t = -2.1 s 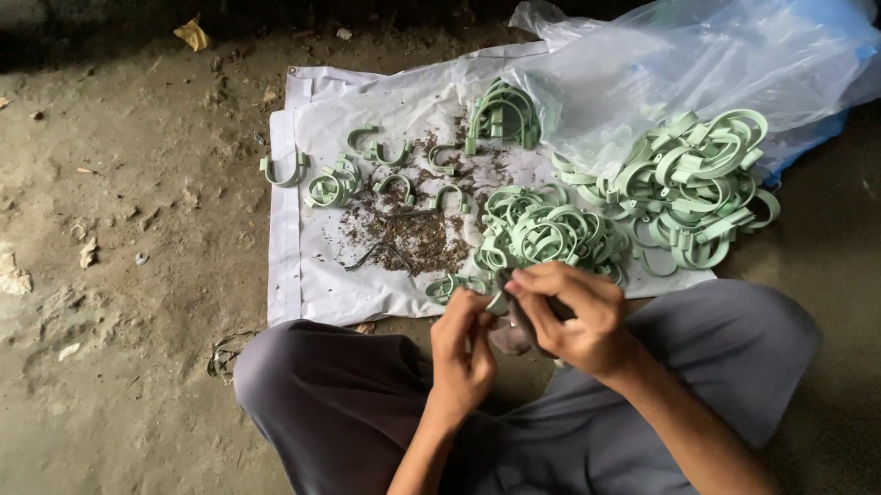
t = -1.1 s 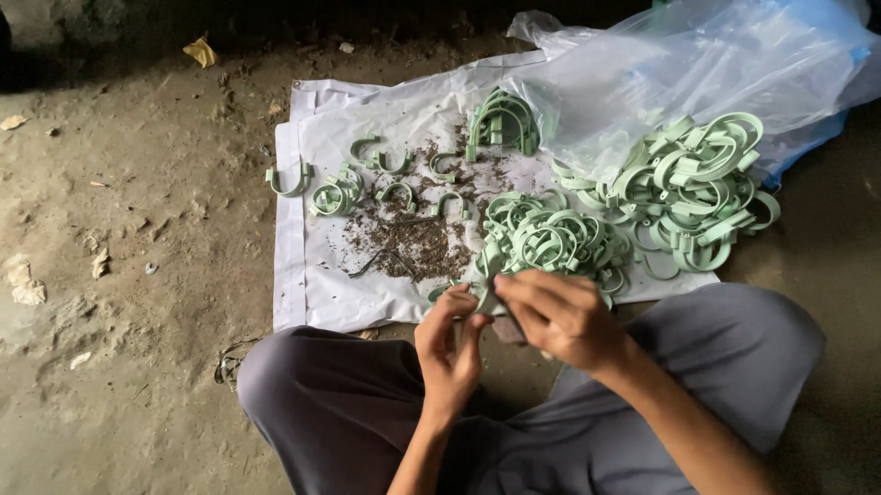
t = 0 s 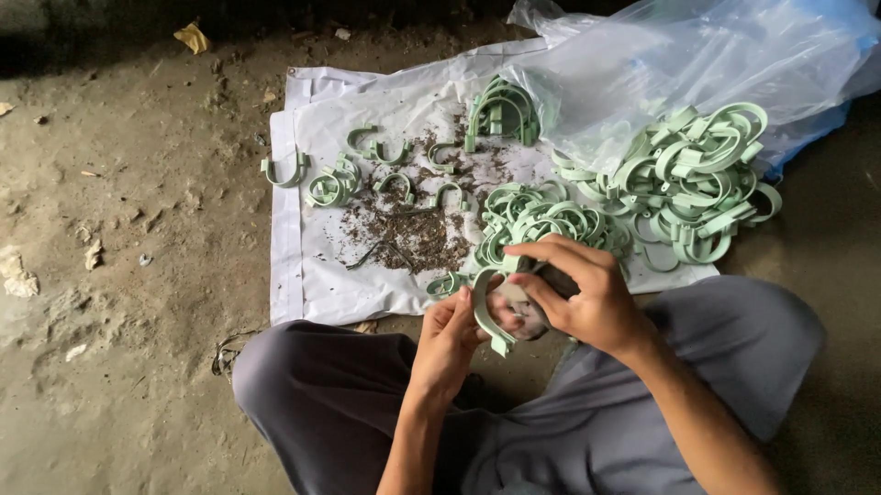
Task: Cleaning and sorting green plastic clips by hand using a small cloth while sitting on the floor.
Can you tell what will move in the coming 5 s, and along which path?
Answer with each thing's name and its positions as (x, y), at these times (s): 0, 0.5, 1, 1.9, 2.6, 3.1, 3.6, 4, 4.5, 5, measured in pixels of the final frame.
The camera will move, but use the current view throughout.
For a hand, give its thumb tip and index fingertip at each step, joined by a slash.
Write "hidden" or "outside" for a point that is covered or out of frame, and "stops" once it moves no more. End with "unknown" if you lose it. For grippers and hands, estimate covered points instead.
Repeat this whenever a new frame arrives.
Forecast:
small grey-brown cloth: (540, 300) (547, 284) (529, 296) (517, 316) (523, 319) (522, 313) (524, 317) (527, 293) (523, 293) (515, 296)
green plastic U-shaped clip: (483, 305) (505, 269) (493, 275) (483, 268) (489, 273) (487, 264) (487, 262) (496, 259) (488, 281) (491, 280)
left hand: (466, 288)/(501, 284) (499, 301)/(508, 316) (487, 297)/(498, 317) (481, 307)/(483, 310) (493, 310)/(489, 308) (484, 301)/(484, 309) (488, 305)/(489, 306) (488, 297)/(490, 310) (486, 295)/(495, 313) (490, 303)/(495, 324)
right hand: (509, 271)/(501, 248) (522, 260)/(527, 230) (517, 273)/(499, 268) (496, 294)/(488, 282) (499, 301)/(491, 279) (498, 284)/(483, 293) (494, 298)/(491, 289) (495, 278)/(489, 278) (490, 276)/(491, 282) (500, 261)/(500, 256)

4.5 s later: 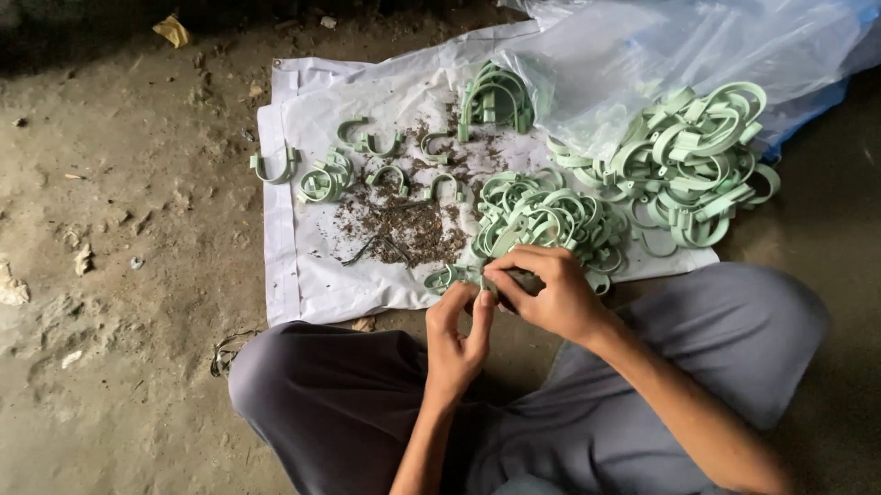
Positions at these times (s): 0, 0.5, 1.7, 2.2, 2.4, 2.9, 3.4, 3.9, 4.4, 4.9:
small grey-brown cloth: (523, 286) (516, 289) (551, 278) (535, 296) (535, 293) (531, 287) (526, 303) (518, 310) (525, 289) (521, 298)
green plastic U-shaped clip: (487, 275) (491, 275) (482, 300) (459, 301) (460, 305) (461, 297) (483, 283) (490, 283) (459, 285) (490, 288)
left hand: (486, 290)/(495, 307) (490, 298)/(495, 319) (486, 313)/(481, 314) (435, 301)/(451, 290) (435, 300)/(445, 294) (453, 295)/(455, 285) (496, 307)/(487, 291) (489, 297)/(489, 293) (467, 306)/(486, 297) (492, 311)/(488, 305)
right hand: (489, 270)/(490, 276) (499, 253)/(499, 249) (552, 215)/(542, 211) (514, 268)/(505, 269) (527, 249)/(519, 249) (524, 243)/(512, 243) (493, 280)/(484, 278) (494, 271)/(483, 267) (533, 241)/(516, 233) (504, 268)/(486, 251)

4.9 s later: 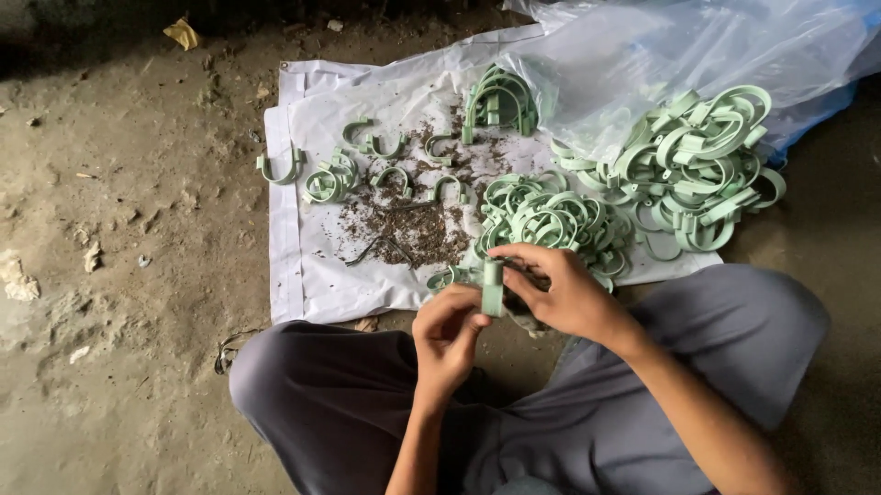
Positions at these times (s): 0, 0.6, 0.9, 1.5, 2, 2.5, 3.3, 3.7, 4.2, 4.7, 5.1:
small grey-brown cloth: (524, 298) (558, 271) (546, 276) (537, 300) (534, 302) (530, 299) (537, 297) (543, 292) (547, 286) (523, 305) (524, 302)
green plastic U-shaped clip: (493, 289) (521, 264) (513, 271) (493, 266) (497, 266) (503, 282) (488, 297) (460, 305) (464, 295) (473, 286) (485, 261)
left hand: (495, 311)/(491, 305) (465, 305)/(504, 307) (513, 305)/(516, 320) (500, 305)/(502, 314) (493, 305)/(498, 319) (511, 316)/(507, 327) (477, 309)/(477, 314) (434, 297)/(445, 299) (429, 289)/(442, 296) (428, 283)/(451, 280) (491, 301)/(493, 304)
right hand: (507, 269)/(490, 251) (533, 241)/(541, 208) (522, 250)/(529, 218) (497, 270)/(493, 268) (499, 286)/(494, 286) (510, 249)/(511, 259) (521, 270)/(518, 272) (538, 253)/(534, 252) (544, 232)/(537, 228) (483, 297)/(482, 305) (495, 279)/(498, 271)

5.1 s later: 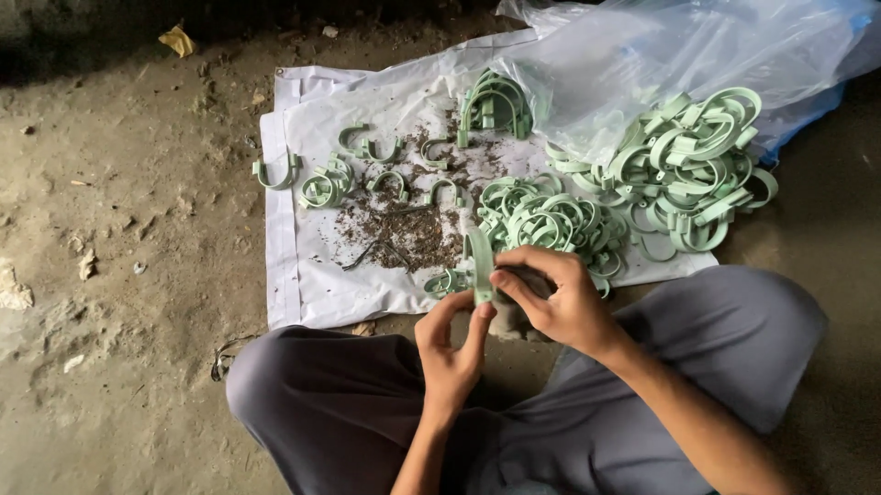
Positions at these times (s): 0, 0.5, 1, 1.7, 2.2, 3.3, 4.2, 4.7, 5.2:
small grey-brown cloth: (520, 302) (514, 309) (525, 295) (535, 309) (521, 295) (525, 314) (529, 309) (546, 307) (550, 302)
green plastic U-shaped clip: (482, 263) (489, 274) (498, 274) (479, 271) (489, 297) (494, 292) (503, 296) (507, 297) (495, 291)
left hand: (488, 302)/(490, 305) (494, 306)/(493, 304) (494, 308)/(491, 312) (472, 309)/(487, 307) (492, 308)/(494, 284) (497, 311)/(492, 287) (494, 308)/(495, 309) (489, 312)/(500, 319) (489, 321)/(499, 333)
right hand: (492, 280)/(494, 272) (513, 269)/(506, 262) (519, 252)/(522, 255) (560, 270)/(525, 243) (494, 293)/(484, 274) (506, 275)/(497, 265) (507, 273)/(499, 264) (518, 287)/(510, 280) (531, 264)/(521, 256)

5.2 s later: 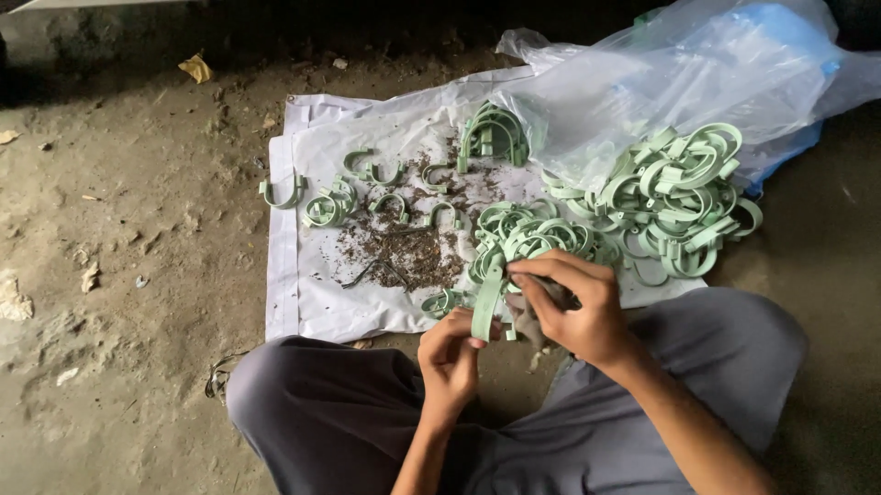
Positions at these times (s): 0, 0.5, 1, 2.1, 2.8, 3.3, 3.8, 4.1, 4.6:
small grey-brown cloth: (538, 311) (548, 303) (548, 291) (586, 382) (548, 376) (535, 352) (543, 323) (565, 303) (542, 298)
green plastic U-shaped clip: (487, 301) (505, 306) (500, 320) (600, 200) hidden hidden hidden hidden hidden
left hand: (481, 329)/(490, 341) (474, 329)/(485, 353) (457, 315)/(471, 308) (598, 420)/(567, 411) (568, 403)/(545, 406) (522, 381)/(520, 377) (516, 348)/(523, 325) (486, 361)/(510, 338) (326, 236)/(317, 226)
right hand: (520, 275)/(511, 267) (542, 256)/(538, 243) (528, 298)/(505, 284) (611, 233)/(600, 207) (563, 233)/(577, 232) (545, 312)/(531, 307) (574, 280)/(564, 292) (597, 258)/(574, 256) (561, 293)/(545, 275)

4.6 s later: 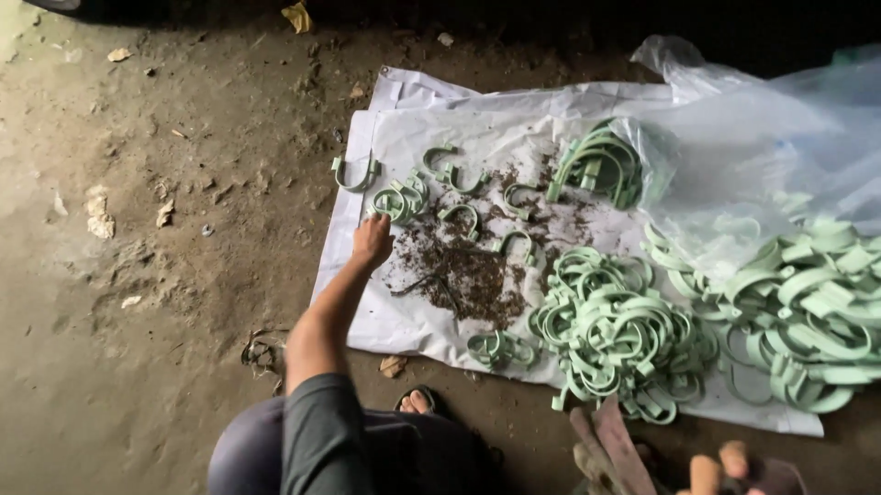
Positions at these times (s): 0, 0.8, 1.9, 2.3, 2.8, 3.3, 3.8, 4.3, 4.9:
small grey-brown cloth: (640, 461) (634, 451) outside (626, 490) (623, 492) outside outside outside outside
green plastic U-shaped clip: (390, 203) (402, 171) (615, 439) (605, 401) (602, 410) (584, 413) (593, 419) (588, 418) (615, 456)
left hand: (395, 238)/(390, 225) (391, 158)/(393, 172) (598, 482)/(584, 452) (595, 452)/(581, 429) (587, 452)/(589, 435) (580, 460)/(584, 441) (570, 466)/(592, 436) (574, 467)/(587, 434) outside/(611, 473)
right hand: (668, 467)/(651, 430) (714, 447)/(704, 414) (611, 469)/(626, 461) (600, 441)/(616, 440) (601, 442)/(617, 445) (609, 453)/(606, 453) (603, 474)/(604, 458) (598, 472)/(578, 459) (665, 450)/(646, 437)

